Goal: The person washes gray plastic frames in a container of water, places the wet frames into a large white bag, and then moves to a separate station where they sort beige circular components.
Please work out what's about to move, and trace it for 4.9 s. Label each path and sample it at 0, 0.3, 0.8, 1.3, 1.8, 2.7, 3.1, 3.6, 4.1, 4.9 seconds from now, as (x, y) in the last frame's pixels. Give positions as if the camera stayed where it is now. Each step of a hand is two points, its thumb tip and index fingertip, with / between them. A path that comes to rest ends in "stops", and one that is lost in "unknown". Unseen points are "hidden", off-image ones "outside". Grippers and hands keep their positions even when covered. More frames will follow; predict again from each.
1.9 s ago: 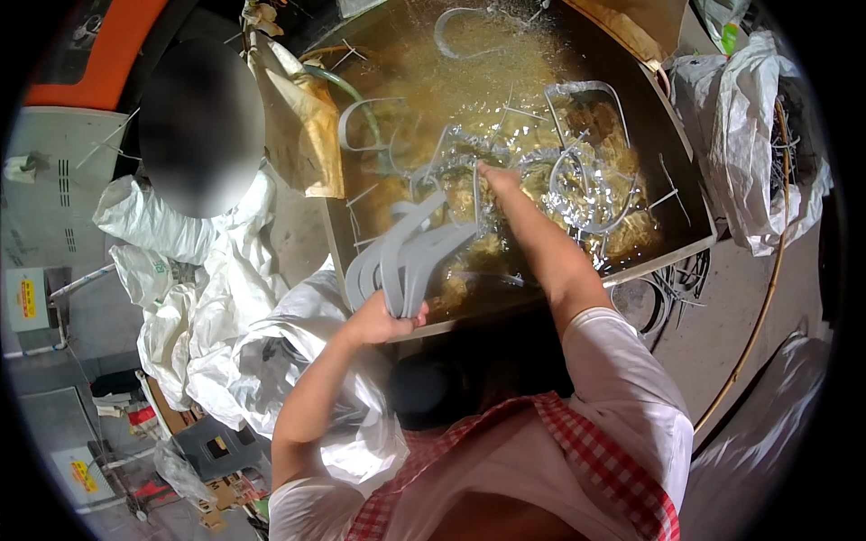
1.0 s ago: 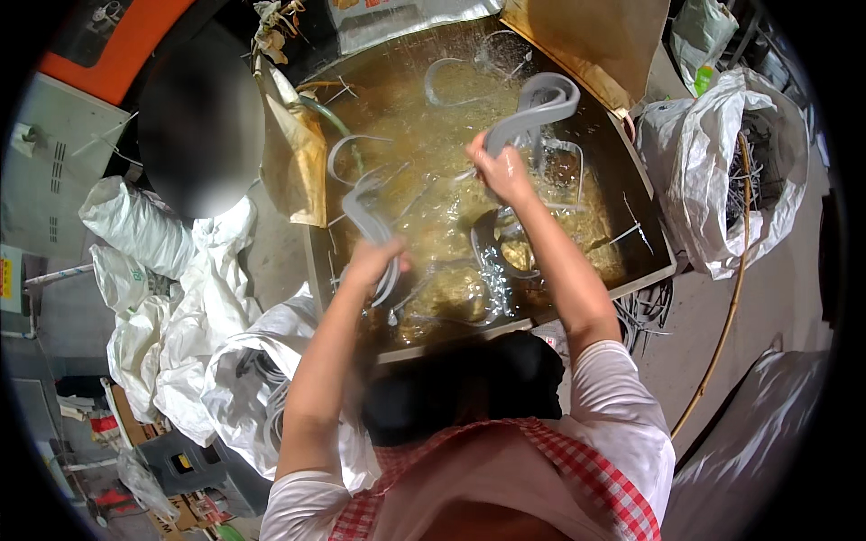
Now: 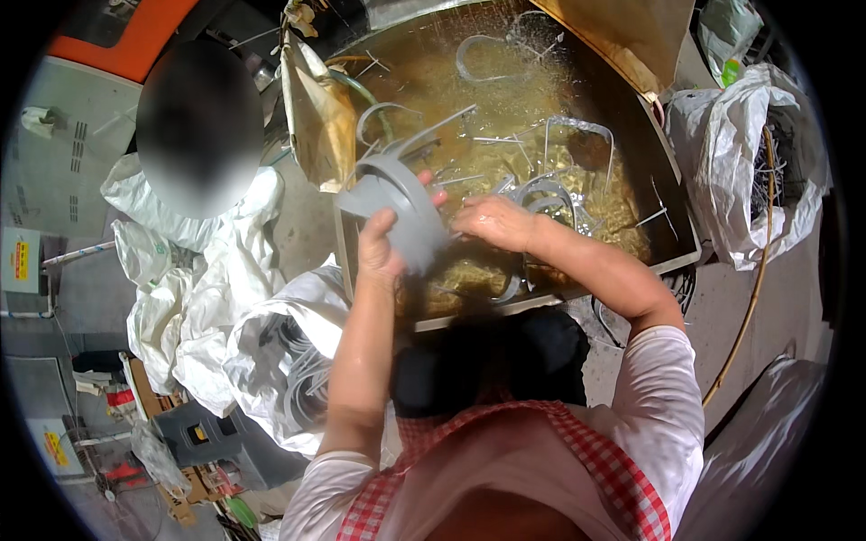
bunch of gray plastic frames: (402, 210) (394, 223) (412, 213) (416, 234) (428, 143) (417, 144) (344, 172) (415, 172) (289, 386) (293, 350)
left hand: (390, 210)/(408, 176) (377, 219)/(398, 186) (412, 237)/(437, 200) (399, 247)/(460, 217) (421, 208)/(363, 161) (398, 189)/(399, 186) (347, 218)/(309, 195) (391, 267)/(320, 228) (307, 412)/(313, 412) (283, 348)/(279, 360)
right hand: (467, 238)/(461, 235) (469, 236)/(447, 215) (425, 170)/(394, 147) (433, 198)/(406, 169) (471, 129)/(467, 118) (513, 224)/(476, 209) (658, 166)/(661, 153) (480, 222)/(473, 176) (274, 326)/(268, 286) (272, 299)/(274, 288)

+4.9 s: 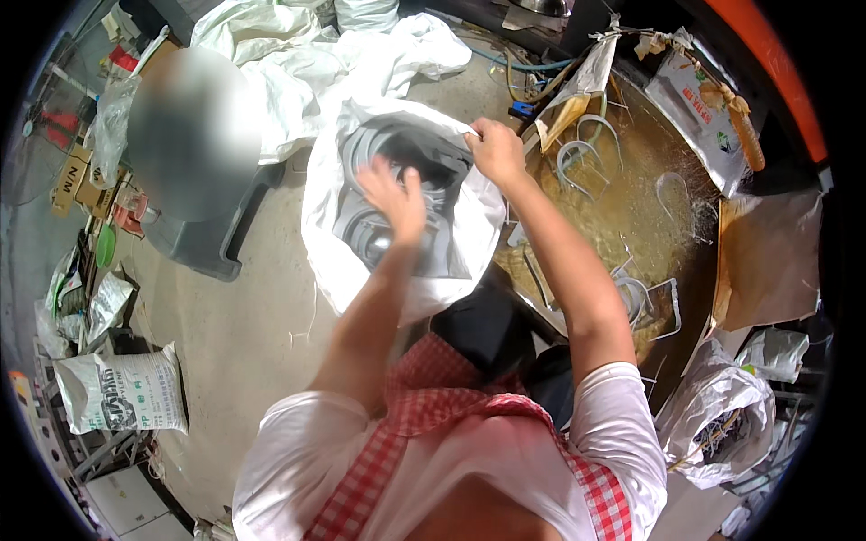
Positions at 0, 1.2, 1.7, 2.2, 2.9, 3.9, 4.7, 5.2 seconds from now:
bunch of gray plastic frames: hidden (522, 207) (523, 213) (554, 180) (606, 255) (561, 210) (549, 225) (593, 196)
white woven sack of gray frames: (403, 206) (397, 185) stops
left hand: (396, 172)/(365, 174) (416, 218)/(422, 182) (532, 201)/(521, 192) (543, 177)/(537, 183) (600, 226)/(599, 216) (555, 173)/(563, 186) (541, 278)/(546, 266) (576, 229)/(571, 222)
right hand: (468, 139)/(473, 134) (569, 266)/(569, 256) (568, 289)/(586, 264) (589, 268)/(589, 274) (624, 251)/(621, 252) (561, 192)/(567, 178) (612, 219)/(607, 219) (634, 241)/(638, 236)

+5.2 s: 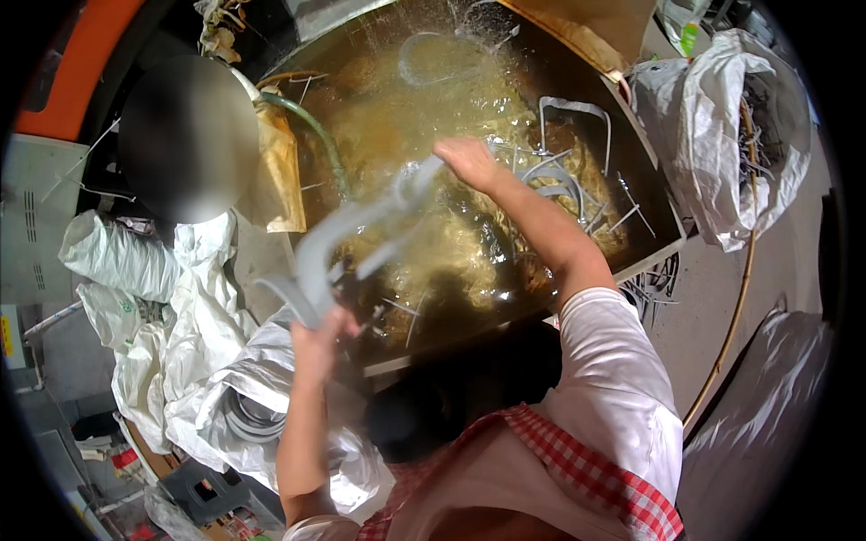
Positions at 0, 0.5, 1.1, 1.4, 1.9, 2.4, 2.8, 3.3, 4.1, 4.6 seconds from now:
bunch of gray plastic frames: (322, 264) (409, 243) (412, 284) (359, 197) (305, 179) (256, 249) (288, 343) (217, 461) (237, 451) (251, 426)
white woven sack of gray frames: (277, 406) (277, 406) (277, 406) (277, 406) (277, 406) (277, 406) (277, 406) (277, 406) (277, 406) (302, 411)
left hand: (348, 311)/(346, 301) (449, 297)/(444, 238) (419, 358)/(434, 309) (325, 259)/(290, 211) (307, 245)/(306, 247) (273, 302)/(253, 304) (327, 350)/(266, 325) (243, 464)/(229, 452) (265, 492)/(227, 496) (232, 420)/(213, 417)
right hand: (446, 160)/(442, 151) (428, 196)/(396, 176) (386, 239)/(374, 225) (389, 178)/(382, 170) (425, 192)/(383, 201) (582, 163)/(577, 146) (482, 228)/(475, 167) (254, 439)/(232, 410) (274, 442)/(255, 407) (340, 407)/(333, 371)

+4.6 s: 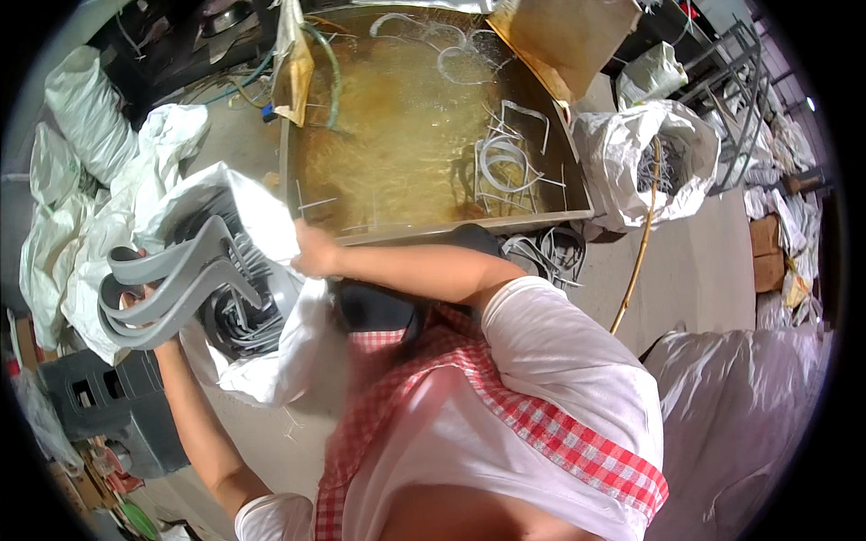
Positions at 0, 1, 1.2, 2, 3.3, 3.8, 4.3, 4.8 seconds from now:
bunch of gray plastic frames: (179, 284) (229, 304) hidden hidden hidden hidden hidden hidden
white woven sack of gray frames: (237, 284) (232, 298) (217, 294) (221, 308) stops
left hand: (157, 278)/(138, 268) (166, 293)/(135, 297) (129, 309)/(123, 307) (221, 329)/(205, 291) unknown
right hand: (296, 259)/(300, 224) (256, 262)/(270, 231) (226, 245)/(231, 230) (289, 182)/(285, 191) (334, 151)/(332, 144) (332, 157)/(332, 151) (334, 168)/(335, 162) (328, 184)/(329, 176)

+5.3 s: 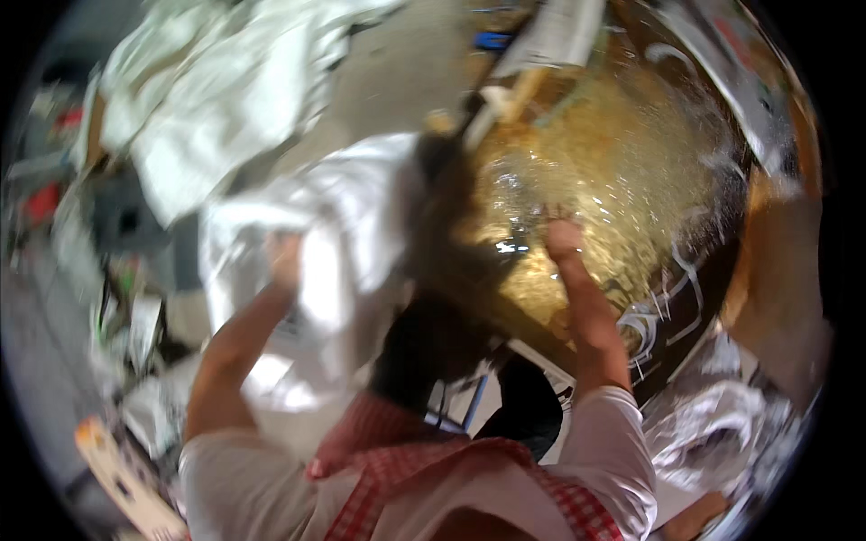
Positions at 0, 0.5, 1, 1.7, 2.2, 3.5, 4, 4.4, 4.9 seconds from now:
white woven sack of gray frames: (304, 250) (305, 278) (292, 259) (336, 209) stops
right hand: (540, 225)/(541, 205) (408, 287)/(421, 264) (369, 259)/(376, 256) (464, 257)/(487, 234) (743, 333)/(747, 298) (313, 518)/(321, 519) (280, 494)/(280, 490) (291, 514)/(287, 512) outside

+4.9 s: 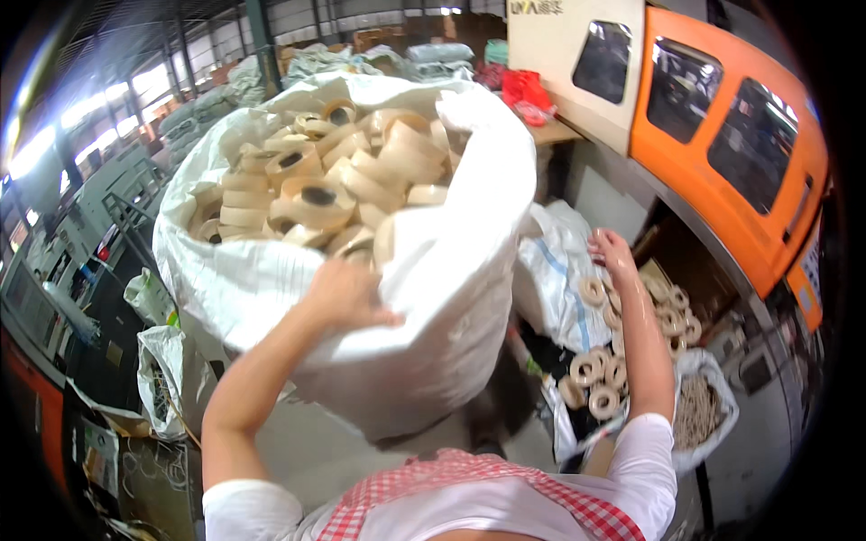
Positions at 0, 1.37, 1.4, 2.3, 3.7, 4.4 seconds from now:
beige plastic ring with black center: hidden (348, 170) (332, 176) (404, 150) hidden hidden
left hand: (403, 323)/(365, 294) (355, 193)/(334, 155) (367, 203)/(350, 159) (441, 156)/(441, 128) (454, 370)/(425, 348) (389, 328)/(362, 298)
right hand: (601, 235)/(596, 241) (495, 64)/(496, 54) (486, 68)/(489, 58) (472, 60)/(473, 52) (551, 208)/(536, 206) (600, 498)/(602, 497)

